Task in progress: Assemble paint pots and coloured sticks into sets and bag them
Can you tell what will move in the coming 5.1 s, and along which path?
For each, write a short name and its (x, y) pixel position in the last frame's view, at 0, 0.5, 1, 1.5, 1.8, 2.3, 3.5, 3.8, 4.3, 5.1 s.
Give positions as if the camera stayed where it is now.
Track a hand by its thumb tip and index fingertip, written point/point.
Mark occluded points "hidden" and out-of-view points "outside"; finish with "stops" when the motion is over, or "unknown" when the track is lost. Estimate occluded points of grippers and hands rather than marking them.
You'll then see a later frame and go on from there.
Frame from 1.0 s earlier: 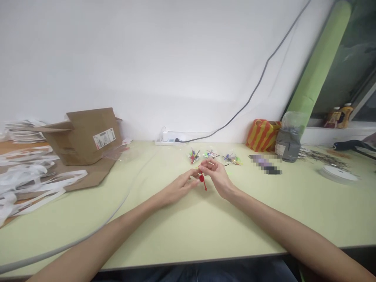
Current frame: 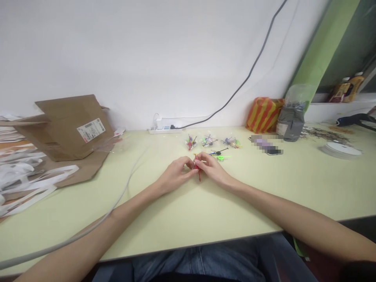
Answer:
red plastic stick: (197, 168) (196, 168) (198, 173) (206, 168) (205, 171) (205, 174) (210, 173) (207, 174) (201, 175) (200, 176)
red round pot: (196, 168) (194, 166) (195, 168) (189, 162) (190, 164) (192, 169) (194, 170) stops
left hand: (198, 170)/(196, 171) (197, 170)/(196, 174) (201, 170)/(200, 180) (193, 165)/(194, 165) (190, 167)/(190, 166) (192, 173)/(191, 171) (194, 173)/(193, 173) (196, 176)/(194, 175) stops
right hand: (194, 160)/(197, 164) (193, 161)/(196, 164) (193, 159)/(198, 168) (198, 155)/(203, 165) (199, 163)/(202, 170) (201, 169)/(207, 174) (205, 167)/(213, 171) (204, 172)/(210, 172) (201, 172)/(203, 175) (202, 175)/(202, 176)

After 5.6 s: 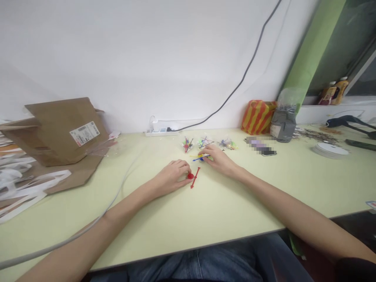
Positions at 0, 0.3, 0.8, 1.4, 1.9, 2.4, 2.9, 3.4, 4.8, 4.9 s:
blue plastic stick: (200, 159) (200, 159) (200, 159) (200, 159) (200, 159) (196, 157) (191, 165) (199, 163) (200, 178) (200, 178)
blue round pot: (201, 159) (201, 159) (201, 159) (201, 159) (201, 159) (197, 154) (189, 168) hidden hidden hidden
left hand: (193, 180)/(191, 179) (192, 180)/(193, 178) (192, 181)/(192, 178) (192, 180)/(192, 178) (193, 179)/(195, 173) (189, 171)/(192, 156) (192, 172)/(188, 171) (188, 174)/(192, 179) (192, 177)/(190, 177) (192, 178)/(190, 178)
right hand: (204, 158)/(200, 158) (198, 172)/(196, 173) (196, 177)/(195, 179) (196, 177)/(194, 179) (203, 159)/(199, 159) (198, 157)/(197, 159) (189, 166)/(193, 170) (192, 162)/(194, 163) (200, 176)/(199, 178) (201, 176)/(199, 178)

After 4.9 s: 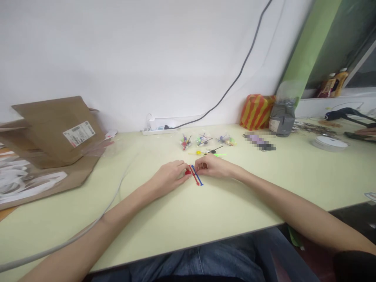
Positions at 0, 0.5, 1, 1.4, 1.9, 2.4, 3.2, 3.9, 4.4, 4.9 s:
left hand: (190, 175)/(189, 175) (189, 172)/(193, 164) (189, 170)/(189, 150) (187, 170)/(189, 154) (184, 171)/(187, 167) (186, 172)/(189, 169) (183, 162)/(182, 168) (186, 169)/(185, 173) (184, 167)/(185, 166) (188, 168)/(191, 168)
right hand: (199, 173)/(198, 175) (199, 173)/(198, 175) (187, 167)/(187, 167) (188, 170)/(188, 165) (200, 163)/(195, 162) (198, 173)/(197, 172) stops

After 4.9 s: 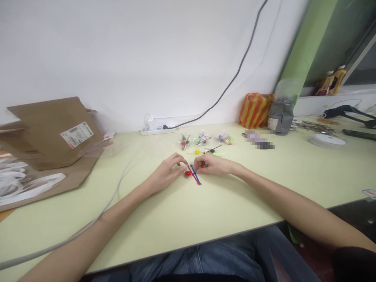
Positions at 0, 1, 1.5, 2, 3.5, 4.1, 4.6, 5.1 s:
green plastic stick: (217, 155) (217, 155) hidden hidden (184, 158) (187, 172) (188, 167) (192, 169)
green round pot: (215, 155) (215, 155) hidden hidden (183, 157) (185, 165) stops
left hand: (187, 167)/(190, 168) (188, 173)/(192, 175) (189, 174)/(192, 173) (182, 168)/(188, 167) (185, 162)/(184, 154) (186, 167)/(186, 167) (187, 167)/(188, 164) (189, 168)/(187, 170)
right hand: (198, 173)/(196, 173) (197, 175)/(198, 176) (197, 171)/(198, 172) (205, 153)/(203, 155) (185, 162)/(181, 158) (188, 158)/(190, 162) (188, 159)/(192, 162) (188, 159)/(192, 164)

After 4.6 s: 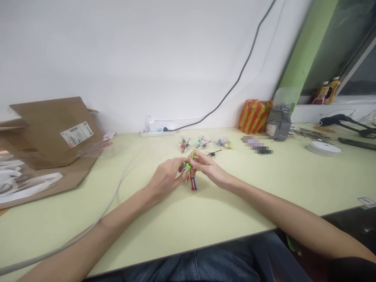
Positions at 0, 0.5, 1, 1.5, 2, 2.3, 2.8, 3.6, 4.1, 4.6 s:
green plastic stick: (189, 170) (193, 172) (202, 174) (204, 177) (198, 180) stops
green round pot: (187, 167) (187, 169) (181, 167) (181, 167) (181, 167) (182, 166) (184, 165) (193, 184) (188, 186) (188, 185)
left hand: (187, 170)/(188, 167) (189, 171)/(187, 173) (184, 169)/(182, 168) (185, 169)/(183, 169) (186, 170)/(183, 169) (187, 170)/(184, 169) (187, 169)/(186, 163) (191, 188)/(195, 184) (194, 193)/(190, 187) (192, 185)/(184, 188)
right hand: (189, 161)/(193, 165) (189, 162)/(192, 167) (195, 167)/(202, 169) (203, 174)/(202, 174) (198, 175)/(198, 177) (198, 175)/(197, 177) (196, 168)/(199, 172) (197, 166)/(199, 170) (197, 166)/(201, 170) (200, 159)/(201, 164)

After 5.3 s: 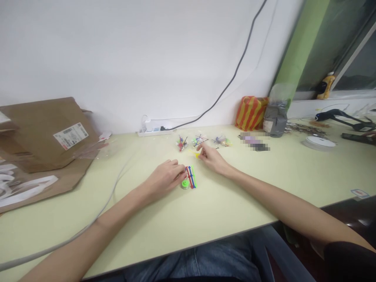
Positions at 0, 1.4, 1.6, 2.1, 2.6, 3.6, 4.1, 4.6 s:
yellow plastic stick: (197, 155) (188, 161) (189, 161) (189, 172) (190, 177) stops
yellow round pot: (197, 155) (186, 168) (182, 167) (184, 168) (185, 169) (196, 159) (197, 167) (197, 167)
left hand: (187, 173)/(181, 180) (188, 173)/(182, 175) (183, 170)/(183, 171) (186, 172)/(182, 172) (186, 174)/(182, 172) (182, 165)/(184, 157) (182, 167)/(184, 158) (181, 168)/(185, 159)
right hand: (199, 156)/(196, 152) (187, 169)/(190, 168) (188, 167)/(193, 167) (186, 163)/(195, 171) (185, 160)/(192, 168) (200, 159)/(197, 162) (202, 155)/(198, 157) (213, 152)/(211, 152)

